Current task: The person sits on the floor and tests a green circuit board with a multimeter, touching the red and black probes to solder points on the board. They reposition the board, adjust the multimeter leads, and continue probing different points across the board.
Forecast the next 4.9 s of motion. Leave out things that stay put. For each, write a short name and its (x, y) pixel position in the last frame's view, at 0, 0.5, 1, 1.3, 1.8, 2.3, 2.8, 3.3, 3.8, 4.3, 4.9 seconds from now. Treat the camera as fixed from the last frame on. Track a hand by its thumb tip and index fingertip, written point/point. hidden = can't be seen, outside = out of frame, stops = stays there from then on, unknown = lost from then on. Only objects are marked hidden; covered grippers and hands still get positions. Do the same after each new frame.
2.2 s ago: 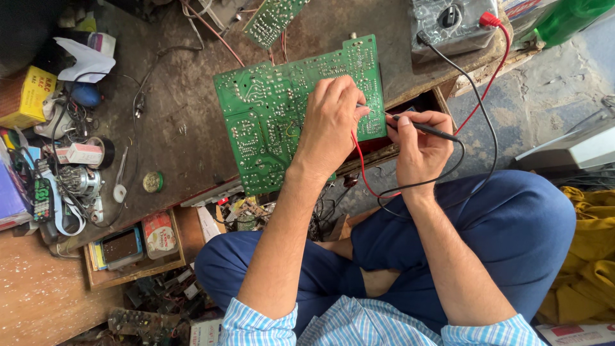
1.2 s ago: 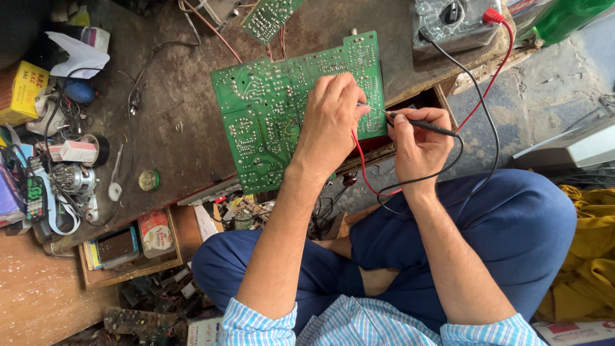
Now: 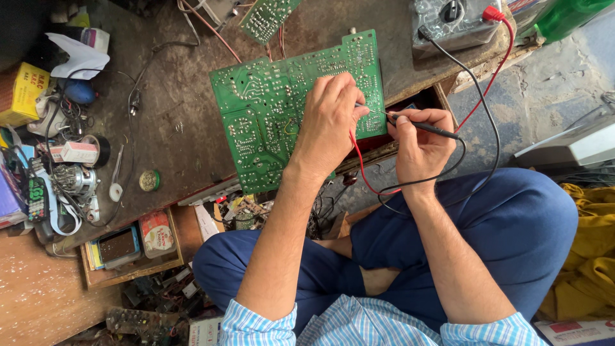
multimeter probe with red lead: (354, 106) (355, 106) (355, 108) (350, 107) (353, 107) (352, 108) (354, 108) (354, 108) (354, 109) (357, 114) (328, 215)
left hand: (369, 111)/(360, 102) (370, 110)/(359, 101) (370, 112)/(360, 103) (366, 112)/(356, 105) (368, 112)/(358, 103) (369, 113)/(358, 105) (370, 113)/(358, 103) (369, 113)/(359, 105) (369, 113)/(358, 105) (367, 118)/(357, 107) (336, 212)/(332, 207)
right hand: (404, 116)/(415, 116) (403, 116)/(414, 115) (403, 117)/(413, 116) (404, 117)/(415, 117) (404, 117)/(415, 117) (404, 118)/(415, 118) (403, 117)/(414, 117) (403, 117)/(414, 117) (406, 115)/(417, 116) (405, 119)/(402, 108) (402, 119)/(402, 107)

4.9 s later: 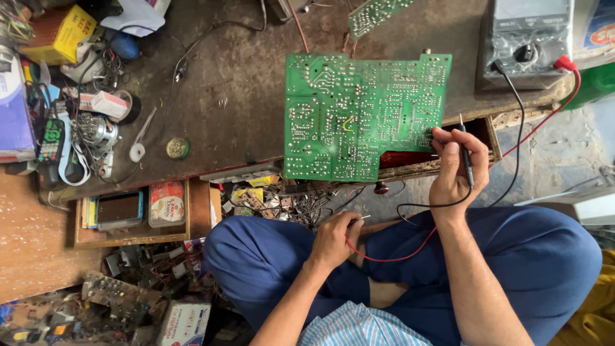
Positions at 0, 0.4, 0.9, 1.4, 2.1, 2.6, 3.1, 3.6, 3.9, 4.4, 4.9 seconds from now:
large green circuit board: (363, 115) (363, 113) (364, 113) (363, 111) (374, 126) (372, 129) (369, 129) (374, 129) stops
multimeter probe with red lead: (352, 222) (361, 212) (372, 210) (314, 65) (335, 107) (356, 109) (356, 100) (365, 93) stops
multimeter probe with black lead: (466, 157) (466, 156) (465, 153) (459, 150) (448, 153) (447, 152) (442, 156) (416, 133) (415, 134) stops
left hand: (361, 221)/(358, 215) (369, 213)/(367, 204) (379, 208)/(374, 202) (329, 61)/(319, 59) (347, 108)/(337, 100) (368, 113)/(369, 84) (367, 104)/(363, 85) (375, 97)/(373, 80) (372, 100)/(375, 80) (373, 98)/(373, 85) (373, 98)/(372, 87)
right hand: (454, 144)/(456, 134) (451, 144)/(456, 133) (450, 141)/(457, 131) (445, 139)/(455, 130) (433, 141)/(447, 129) (431, 139)/(444, 129) (429, 130)/(430, 117) (404, 118)/(413, 111) (402, 120)/(414, 117) (399, 123)/(409, 125) (398, 121)/(406, 123)

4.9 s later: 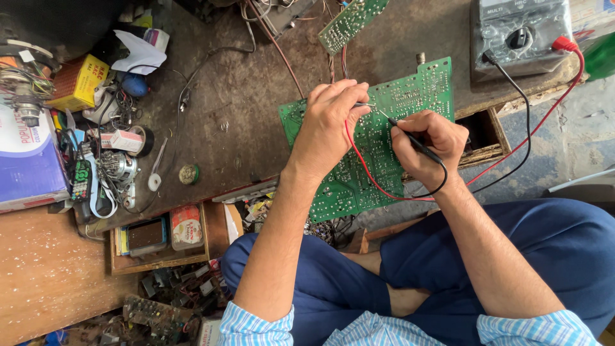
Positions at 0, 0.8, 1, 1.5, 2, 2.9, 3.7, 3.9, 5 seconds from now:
multimeter probe with black lead: (414, 141) (417, 140) (416, 140) (414, 140) (415, 140) (417, 143) (430, 149) (430, 148) (428, 143)
left hand: (368, 108)/(364, 96) (371, 110)/(371, 91) (371, 111)/(370, 91) (370, 111)/(370, 90) (370, 111)/(370, 88) (371, 111)/(370, 88) (378, 109)/(368, 102) stops
right hand: (397, 126)/(406, 127) (398, 126)/(406, 125) (397, 127)/(404, 127) (397, 127)/(403, 128) (398, 125)/(405, 126) (398, 128)/(405, 129) (415, 129)/(423, 134) (418, 129)/(425, 134) (416, 124)/(421, 129)

